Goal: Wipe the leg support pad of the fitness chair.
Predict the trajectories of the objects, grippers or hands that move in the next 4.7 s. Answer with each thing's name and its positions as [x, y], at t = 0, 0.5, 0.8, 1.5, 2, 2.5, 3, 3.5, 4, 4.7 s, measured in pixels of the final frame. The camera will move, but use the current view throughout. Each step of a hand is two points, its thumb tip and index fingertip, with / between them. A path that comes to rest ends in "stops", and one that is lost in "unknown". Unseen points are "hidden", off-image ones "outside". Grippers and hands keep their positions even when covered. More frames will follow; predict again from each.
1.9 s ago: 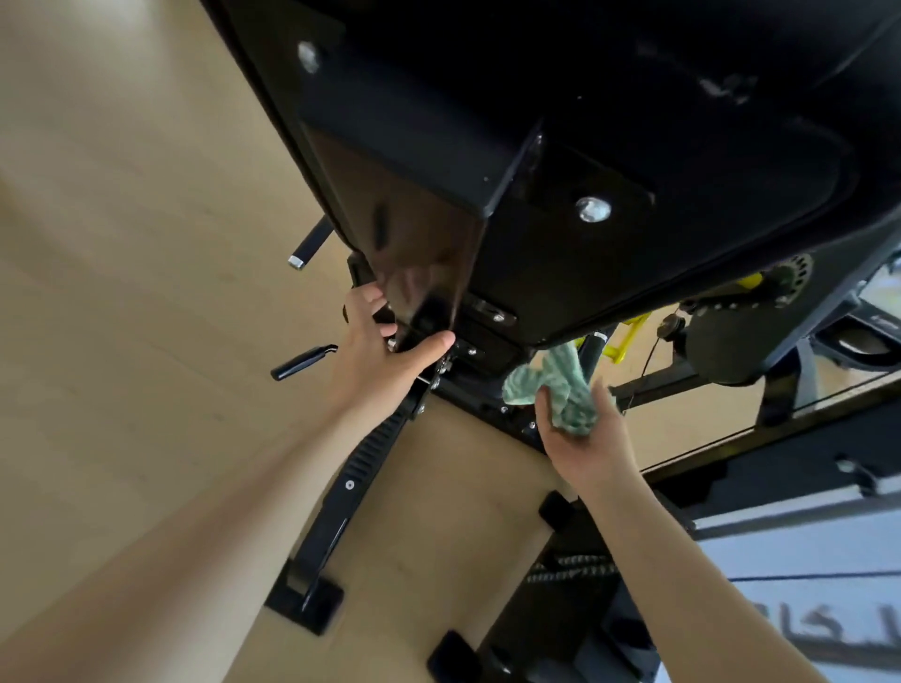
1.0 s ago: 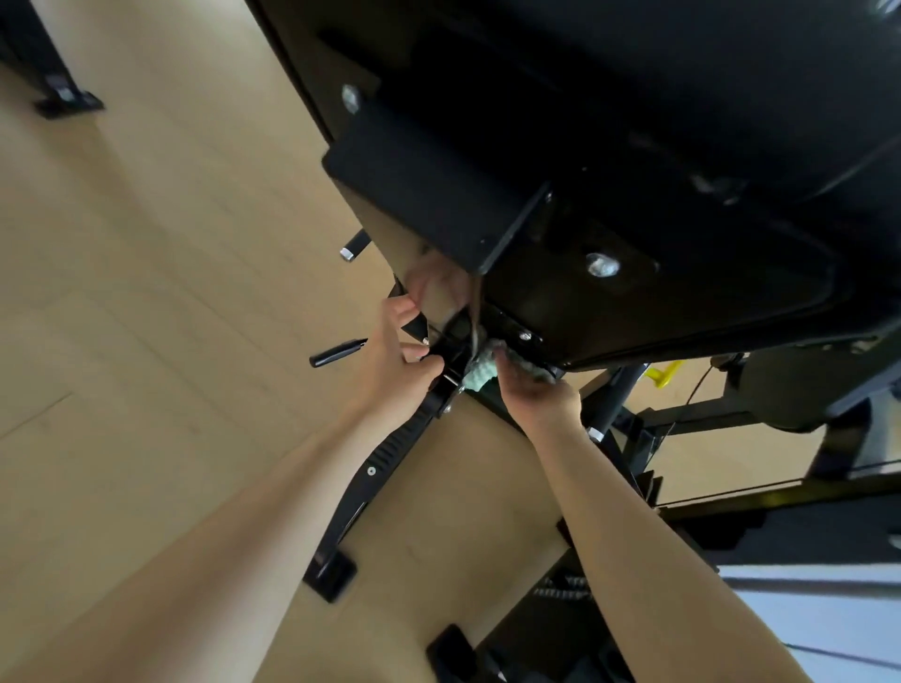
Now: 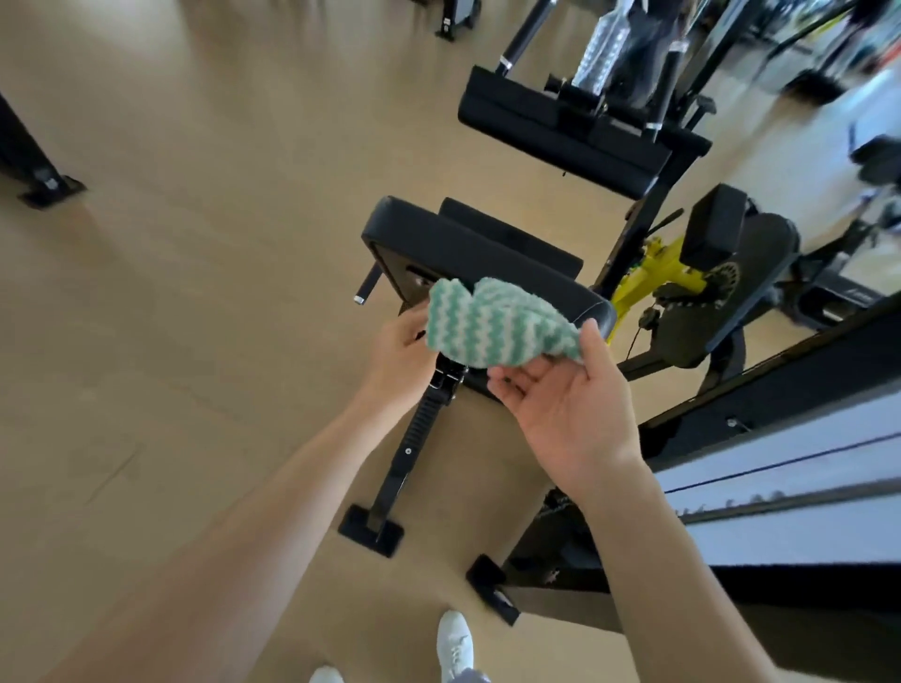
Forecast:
green and white striped cloth: [493, 324] [396, 391] [364, 259] [554, 363] [438, 414] [332, 336] [396, 323] [424, 318] [421, 296] [307, 302]
left hand: [451, 330]/[467, 323] [381, 376]/[402, 380] [373, 272]/[381, 252] [561, 362]/[572, 359] [425, 385]/[439, 392] [330, 314]/[347, 324] [388, 322]/[379, 321] [390, 291]/[420, 287] [411, 294]/[416, 290] [289, 268]/[317, 285]
right hand: [581, 323]/[517, 319] [434, 341]/[435, 336] [581, 282]/[569, 268] [583, 280]/[572, 275] [554, 350]/[578, 358] [334, 240]/[342, 224] [366, 199]/[405, 208] [389, 193]/[397, 217] [383, 190]/[392, 203] [357, 256]/[372, 226]

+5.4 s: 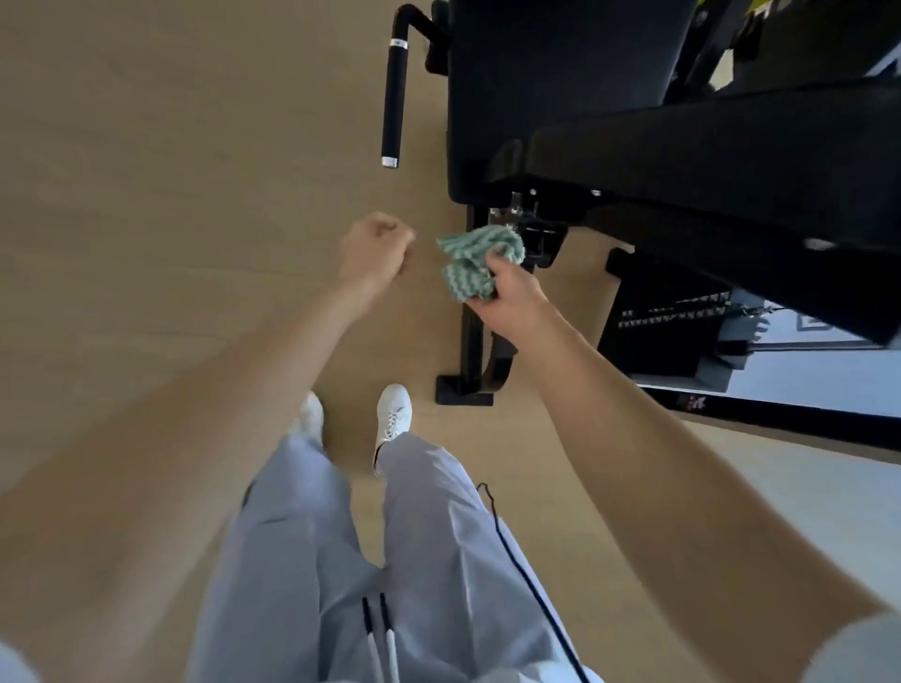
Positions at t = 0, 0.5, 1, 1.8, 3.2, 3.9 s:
green and white striped cloth: [479, 259] [497, 215] [520, 160] [467, 124] [660, 89] [415, 15]

